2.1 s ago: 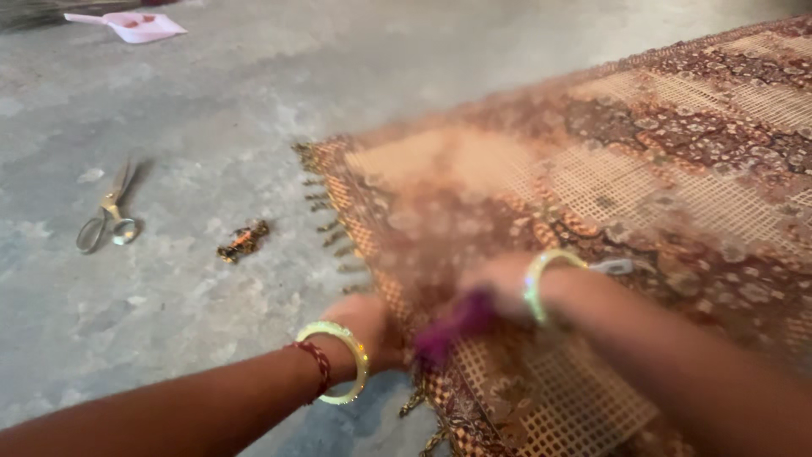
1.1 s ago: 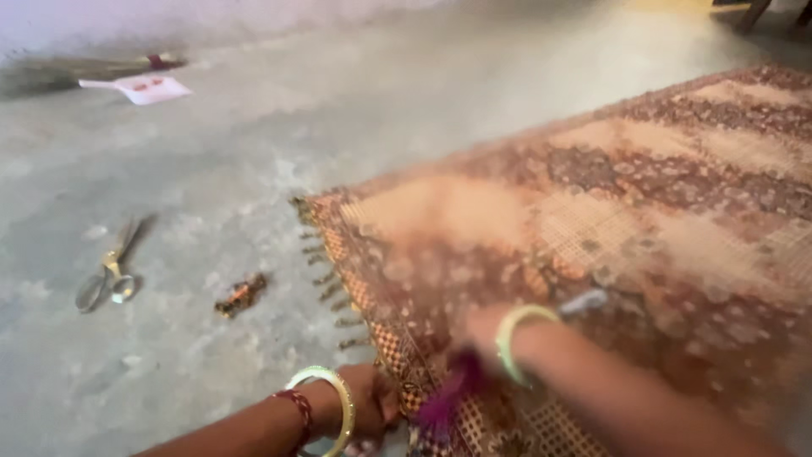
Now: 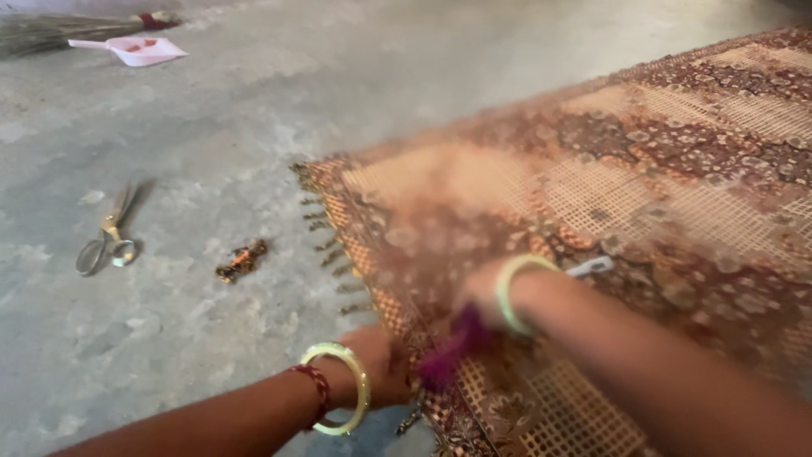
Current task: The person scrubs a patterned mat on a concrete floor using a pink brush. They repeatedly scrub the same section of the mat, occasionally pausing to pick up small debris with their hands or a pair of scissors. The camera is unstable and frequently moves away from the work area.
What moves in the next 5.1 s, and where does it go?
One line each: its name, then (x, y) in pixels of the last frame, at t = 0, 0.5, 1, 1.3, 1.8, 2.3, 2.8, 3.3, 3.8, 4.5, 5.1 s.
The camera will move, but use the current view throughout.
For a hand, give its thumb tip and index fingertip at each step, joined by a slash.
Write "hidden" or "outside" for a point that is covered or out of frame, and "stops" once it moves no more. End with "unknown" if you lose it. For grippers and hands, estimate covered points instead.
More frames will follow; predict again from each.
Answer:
pink and white duster brush: (505, 308) (503, 316) (424, 344) (491, 309) (421, 319) (396, 263) (390, 266) (478, 256) (444, 304) (368, 353) (433, 265)
left hand: (405, 386)/(386, 386) (323, 412)/(332, 394) (327, 347)/(328, 331) (331, 338)/(332, 326) (341, 314)/(338, 308) (328, 283)/(342, 279) (315, 232)/(318, 235) (326, 309)/(357, 259) (311, 330)/(332, 278) (282, 291)/(309, 280) (298, 290)/(309, 274)
right hand: (479, 329)/(457, 335) (482, 335)/(463, 337) (411, 351)/(385, 351) (463, 321)/(456, 323) (393, 327)/(396, 333) (388, 281)/(378, 254) (392, 260)/(387, 286) (489, 283)/(482, 262) (452, 326)/(450, 302) (391, 384)/(378, 342) (434, 269)/(434, 234)

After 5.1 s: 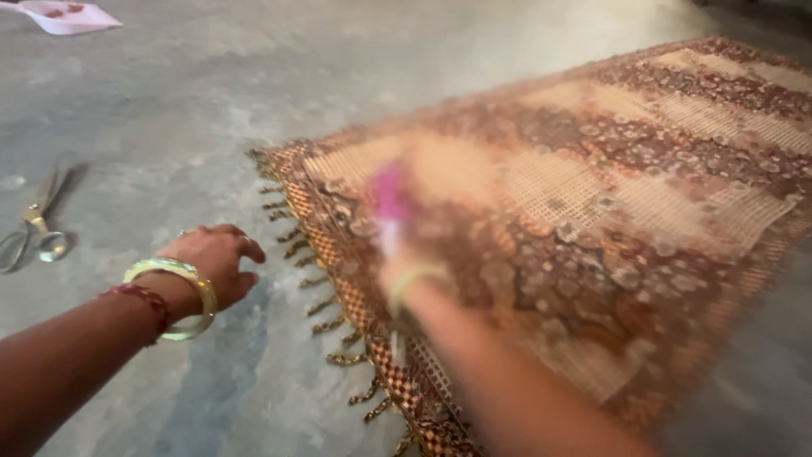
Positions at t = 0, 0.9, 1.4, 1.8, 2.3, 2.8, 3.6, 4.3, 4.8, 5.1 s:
pink and white duster brush: (392, 251) (271, 320) (386, 227) (285, 280) (340, 189) (402, 177) (321, 204) (301, 142) (315, 161) (344, 188)
clump of orange and dark tassel scraps: (166, 232) (166, 232) (166, 232) (205, 188) (218, 189) stops
left hand: (250, 279)/(262, 262) (223, 261)/(237, 217) (240, 254)/(246, 215) (258, 266)/(244, 228) (278, 236)/(256, 212) (296, 226)/(305, 190) (227, 211)/(240, 186) (252, 217)/(236, 191) (222, 205)/(214, 213) (225, 200)/(216, 206)
right hand: (393, 255)/(393, 221) (283, 331)/(286, 303) (374, 231)/(378, 197) (293, 295)/(298, 270) (345, 196)/(351, 185) (397, 168)/(393, 160) (311, 211)/(308, 213) (321, 150)/(308, 144) (332, 152)/(326, 164) (351, 172)/(353, 183)

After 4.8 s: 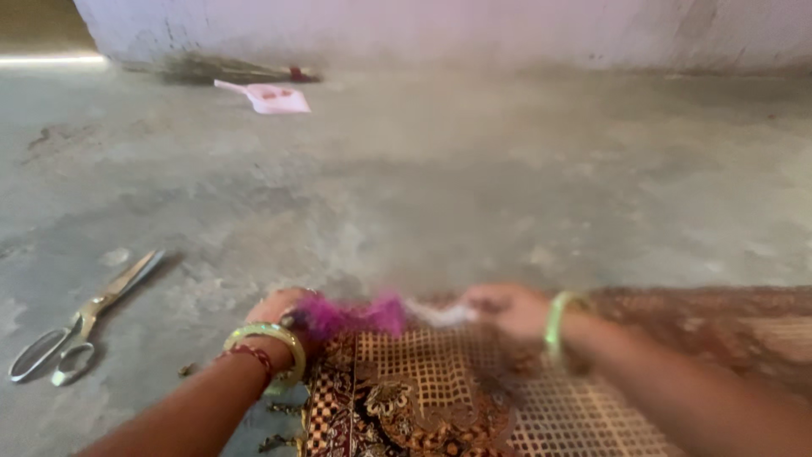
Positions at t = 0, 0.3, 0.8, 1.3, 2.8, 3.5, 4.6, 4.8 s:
pink and white duster brush: (438, 315) (464, 368) (452, 312) (429, 297) (491, 366) (510, 370) (495, 384) (539, 342)
left hand: (318, 328)/(309, 331) (323, 324)/(314, 324) (317, 317)/(314, 312) (311, 326)/(308, 319) (383, 321)/(382, 307) (435, 363)/(407, 310) (438, 362)/(387, 297) (436, 360)/(385, 303)
right hand: (463, 313)/(451, 320) (480, 351)/(479, 362) (474, 305)/(467, 309) (455, 282)/(457, 293) (523, 368)/(501, 355) (518, 370)/(538, 373) (521, 397)/(533, 400) (554, 357)/(588, 385)

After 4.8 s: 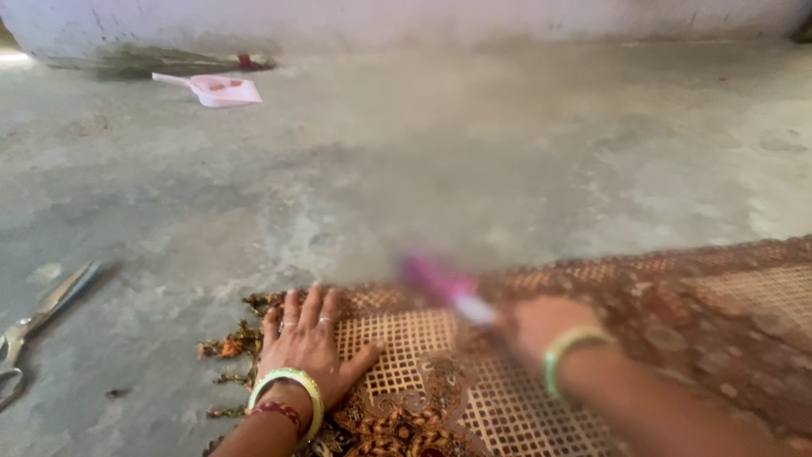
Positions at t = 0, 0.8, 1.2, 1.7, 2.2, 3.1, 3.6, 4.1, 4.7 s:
pink and white duster brush: (486, 316) (508, 313) (609, 318) (538, 331) (746, 345) (716, 358) outside (807, 381) (661, 347)
left hand: (382, 342)/(330, 288) (383, 343)/(333, 290) (382, 347)/(333, 294) (536, 344)/(487, 288) (531, 341)/(486, 287) (645, 354)/(591, 296) (643, 354)/(593, 294) (639, 353)/(591, 293) (638, 354)/(588, 297)
right hand: (500, 329)/(535, 355) (533, 311)/(549, 350) (630, 339)/(652, 368) (561, 336)/(581, 369) (779, 358)/(792, 389) (753, 369)/(759, 407) outside outside (701, 376)/(718, 396)

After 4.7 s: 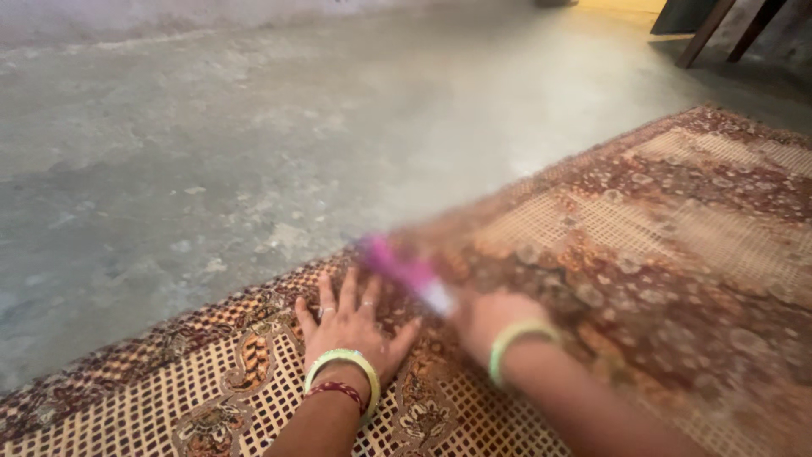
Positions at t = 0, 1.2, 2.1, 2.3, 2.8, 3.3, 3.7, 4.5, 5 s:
pink and white duster brush: (443, 303) (641, 353) (601, 369) (644, 386) outside outside outside outside (422, 344)
left hand: (415, 321)/(374, 276) (564, 390)/(539, 337) (567, 455)/(538, 354) (548, 456)/(531, 355) outside/(628, 428) outside/(629, 454) outside outside/(593, 426) outside/(327, 416)
right hand: (472, 320)/(490, 330) (650, 375)/(670, 374) (595, 387)/(619, 365) (627, 399)/(649, 401) outside/(755, 453) outside outside (808, 435)/outside (412, 358)/(420, 348)

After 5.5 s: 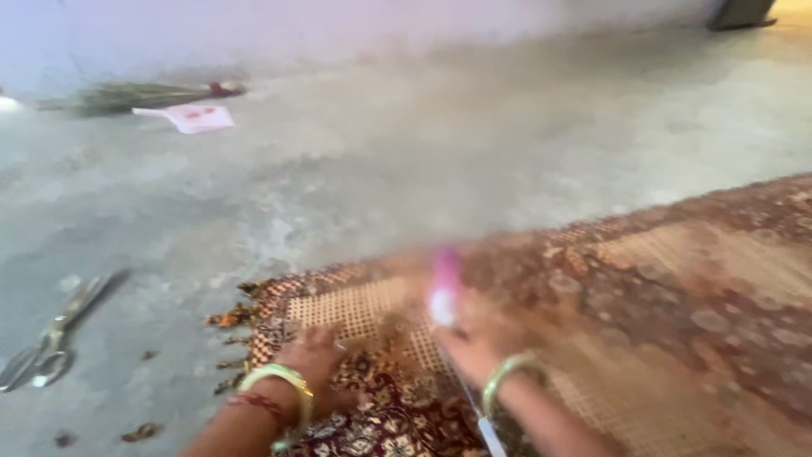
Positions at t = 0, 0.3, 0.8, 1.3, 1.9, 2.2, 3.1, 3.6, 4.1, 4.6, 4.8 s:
pink and white duster brush: (444, 320) (419, 323) (407, 317) (394, 296) (384, 289) (373, 280) (360, 282) (351, 294) (344, 309) stops
clump of orange and dark tassel scraps: (232, 317) (232, 317) (232, 317) (232, 317) (232, 317) (232, 317) (232, 317) (207, 312) (179, 307) (188, 302) (188, 302)
left hand: (366, 409)/(367, 342) outside/(355, 365) (232, 362)/(268, 349) (226, 309)/(275, 305) (230, 321)/(274, 308) (291, 324)/(319, 285) (338, 312)/(357, 283) (269, 337)/(297, 305) (211, 381)/(220, 332) outside/(155, 436) (163, 382)/(197, 340)
right hand: (439, 331)/(448, 339) (413, 336)/(432, 366) (400, 326)/(411, 327) (385, 306)/(399, 293) (388, 306)/(413, 316) (377, 298)/(403, 309) (362, 294)/(395, 310) (350, 307)/(375, 302) (291, 365)/(293, 349) outside (207, 417)/(190, 376)

